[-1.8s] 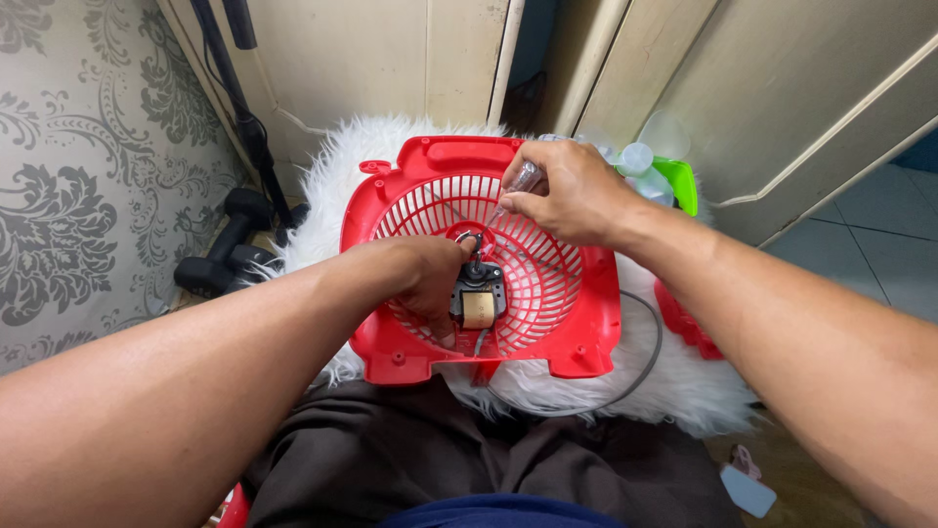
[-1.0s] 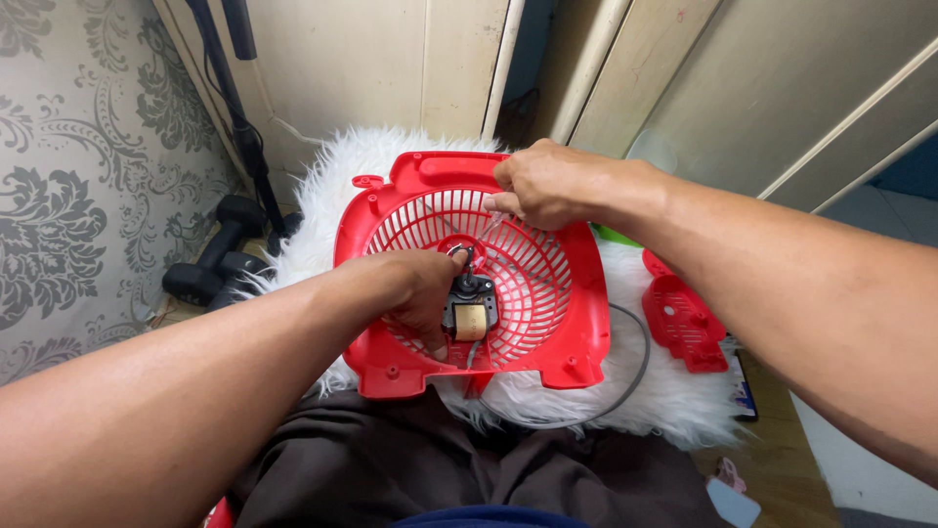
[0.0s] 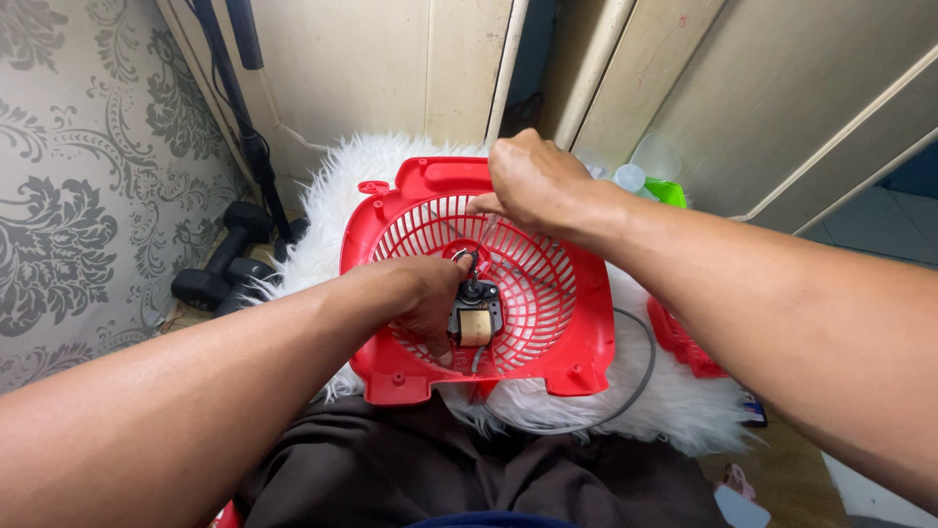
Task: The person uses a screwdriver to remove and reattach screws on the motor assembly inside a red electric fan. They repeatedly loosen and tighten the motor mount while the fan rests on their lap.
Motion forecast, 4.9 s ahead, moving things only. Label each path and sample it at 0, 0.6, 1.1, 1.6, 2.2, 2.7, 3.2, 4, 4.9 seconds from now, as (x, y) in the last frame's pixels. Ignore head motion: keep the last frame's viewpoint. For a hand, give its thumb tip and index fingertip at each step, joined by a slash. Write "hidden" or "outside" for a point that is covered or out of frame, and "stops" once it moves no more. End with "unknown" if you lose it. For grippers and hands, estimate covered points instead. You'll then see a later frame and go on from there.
clear-handled screwdriver: (488, 230) (486, 232) (487, 232) (504, 224) (495, 236) (490, 240) (480, 246) stops
left hand: (439, 369)/(468, 249) (436, 367)/(467, 249) (438, 365)/(463, 260) (446, 357)/(461, 256) (452, 374)/(446, 289) (497, 340)/(480, 341) (502, 356)/(493, 351) (423, 327)/(411, 308) (463, 274)/(435, 283)
right hand: (478, 215)/(525, 197) (486, 224)/(524, 212) (480, 209)/(511, 199) (502, 240)/(502, 220) (495, 247)/(489, 232) (503, 251)/(523, 251) (477, 272)/(484, 253) (461, 267)/(477, 248) (467, 269)/(477, 267)

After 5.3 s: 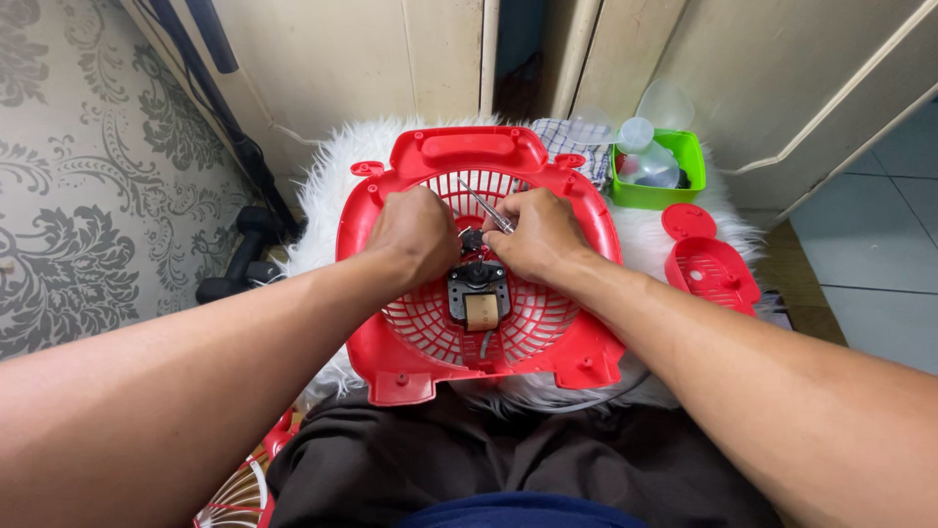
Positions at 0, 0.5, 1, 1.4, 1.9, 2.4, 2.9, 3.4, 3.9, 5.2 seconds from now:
clear-handled screwdriver: (500, 220) (489, 223) (490, 216) (488, 217) (489, 217) (488, 215) (487, 214) (486, 216) (481, 213) (504, 214)
left hand: (449, 243)/(441, 236) (454, 250)/(433, 234) (444, 247)/(437, 234) (455, 245)/(441, 239) (442, 220)/(438, 229) (436, 239)/(427, 237) (420, 262)/(424, 251) (442, 244)/(427, 232) (443, 259)/(435, 243) (419, 195)/(440, 112)
right hand: (490, 237)/(493, 232) (476, 242)/(489, 238) (473, 245)/(491, 242) (465, 245)/(492, 245) (467, 249)/(484, 233) (472, 249)/(485, 242) (470, 248)/(482, 241) (471, 249)/(481, 242) (466, 257)/(485, 245) (495, 242)/(501, 229)

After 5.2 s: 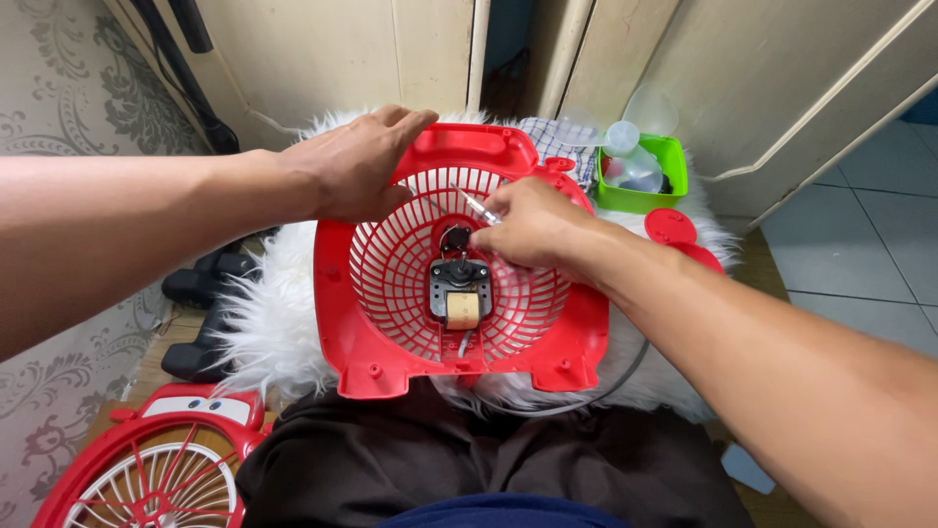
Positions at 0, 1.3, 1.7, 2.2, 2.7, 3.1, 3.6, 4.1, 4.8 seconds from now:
clear-handled screwdriver: (487, 216) (530, 156) (496, 240) (467, 245) (461, 242) (448, 237) (413, 222) (426, 216) (448, 212)
left hand: (402, 195)/(424, 113) (325, 387)/(397, 260) (340, 351)/(419, 273) (350, 350)/(399, 308) (353, 351)/(402, 309) (347, 348)/(400, 307) (348, 344)/(400, 300) (347, 348)/(403, 302) (348, 352)/(400, 304)
right hand: (478, 243)/(484, 231) (532, 181)/(531, 145) (497, 256)/(493, 230) (479, 249)/(461, 233) (475, 251)/(454, 238) (453, 241)/(445, 236) (419, 243)/(410, 227) (411, 249)/(420, 222) (411, 251)/(439, 227)

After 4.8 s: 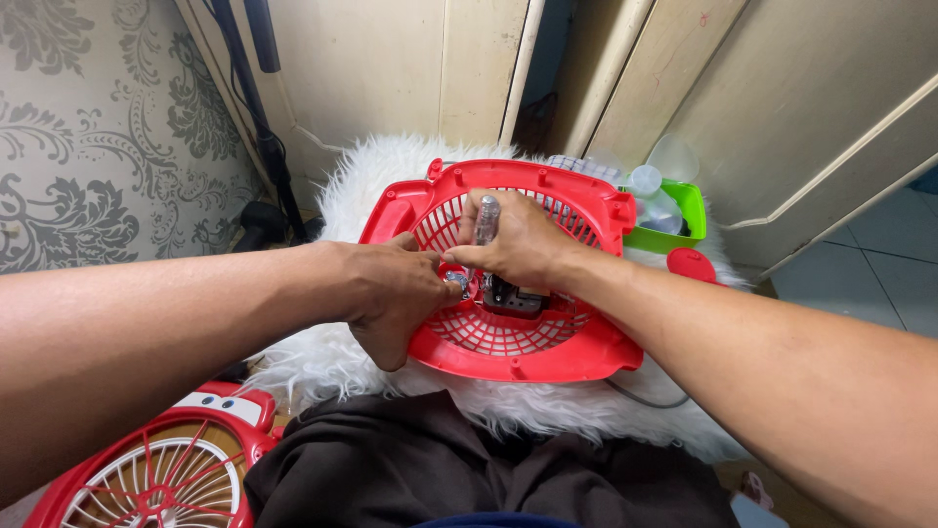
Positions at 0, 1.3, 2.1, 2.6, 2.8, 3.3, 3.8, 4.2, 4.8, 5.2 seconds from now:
red fan rear housing: (501, 271) (499, 271) (497, 271) (501, 272) (502, 271) (501, 272) (498, 269) (499, 272) (502, 266) (521, 233)
clear-handled screwdriver: (485, 229) (477, 224) (467, 226) (456, 234) (456, 228) (456, 233) (459, 236) (461, 235) (602, 131) (548, 248)
left hand: (382, 349)/(431, 311) (385, 349)/(432, 309) (383, 354)/(436, 311) (384, 349)/(433, 310) (382, 347)/(444, 300) (384, 349)/(440, 308) (382, 347)/(436, 308) (383, 349)/(451, 298) (392, 334)/(430, 292) (455, 202)/(444, 139)
right hand: (447, 262)/(475, 242) (468, 247)/(463, 234) (459, 251)/(454, 237) (454, 263)/(464, 241) (437, 255)/(462, 235) (442, 263)/(465, 242) (459, 269)/(456, 257) (445, 262)/(478, 251) (568, 157)/(562, 165) (544, 262)/(531, 244)

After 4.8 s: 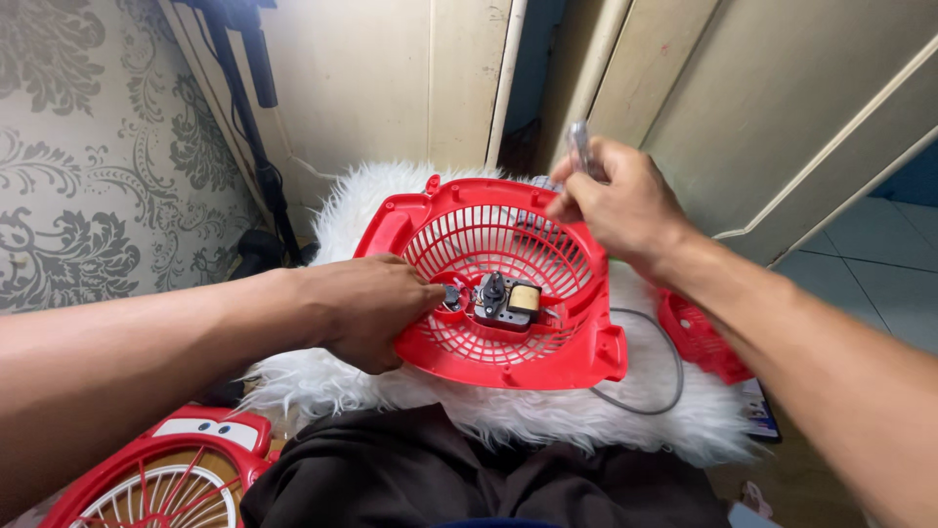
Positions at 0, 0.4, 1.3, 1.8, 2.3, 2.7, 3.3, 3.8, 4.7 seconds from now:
red fan rear housing: (491, 285) (506, 252) (594, 273) (580, 277) (576, 282) (565, 275) (567, 263) (567, 261) (496, 188)
clear-handled screwdriver: (577, 155) (533, 266) (766, 272) (741, 284) (733, 291) (715, 248) (706, 219) (601, 343) (621, 211)
fan motor with yellow coil: (507, 302) (507, 302) (507, 302) (507, 302) (507, 302) (507, 302) (584, 269) (569, 267) (593, 219)
left hand: (386, 354)/(423, 313) (442, 225)/(430, 168) (475, 228)/(463, 191) (486, 256)/(484, 210) (495, 265)/(488, 213) (554, 314)/(504, 183) (571, 320)/(535, 158) (559, 306)/(506, 160) (477, 189)/(447, 136)
right hand: (547, 180)/(543, 188) (530, 278)/(517, 262) (718, 224)/(640, 224) (697, 238)/(631, 235) (689, 244)/(625, 241) (656, 212)/(607, 211) (663, 189)/(598, 194) (600, 261)/(585, 261) (555, 234)/(572, 185)

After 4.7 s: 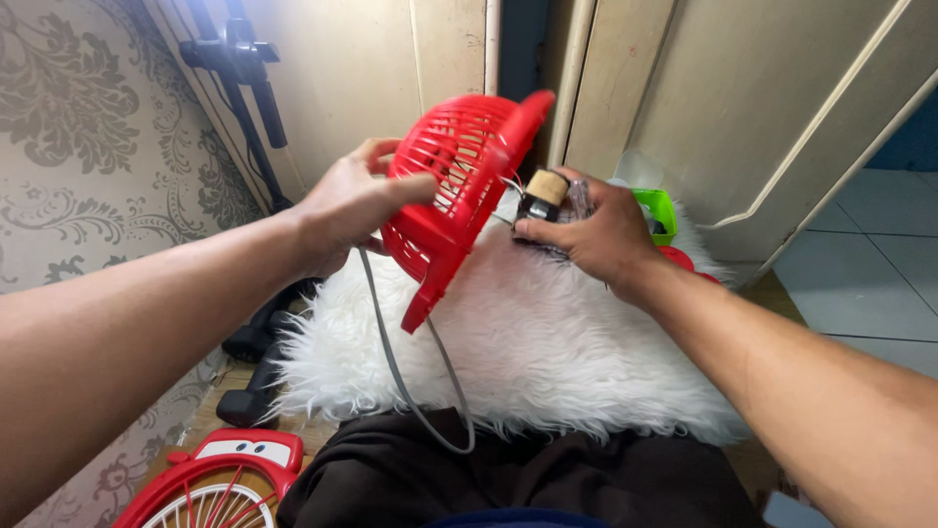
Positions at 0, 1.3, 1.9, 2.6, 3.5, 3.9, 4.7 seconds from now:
red fan rear housing: (457, 191) (418, 190) (504, 273) (505, 280) (505, 280) (511, 286) (495, 289)
clear-handled screwdriver: (580, 201) (644, 162) (639, 176) (650, 230) (629, 256) (628, 254) (621, 257)
fan motor with yellow coil: (542, 205) (569, 165) (568, 183) (594, 235) (582, 256) (579, 252) (573, 250)
left hand: (434, 192)/(410, 150) (324, 211)/(402, 198) (379, 274)/(424, 279) (430, 256)/(419, 233) (524, 312)/(520, 323) (516, 293)/(530, 301) (509, 287)/(508, 290)
right hand: (521, 229)/(534, 183) (564, 202)/(570, 127) (571, 221)/(565, 156) (592, 268)/(589, 214) (575, 291)/(576, 245) (570, 287)/(569, 247) (561, 286)/(562, 244)

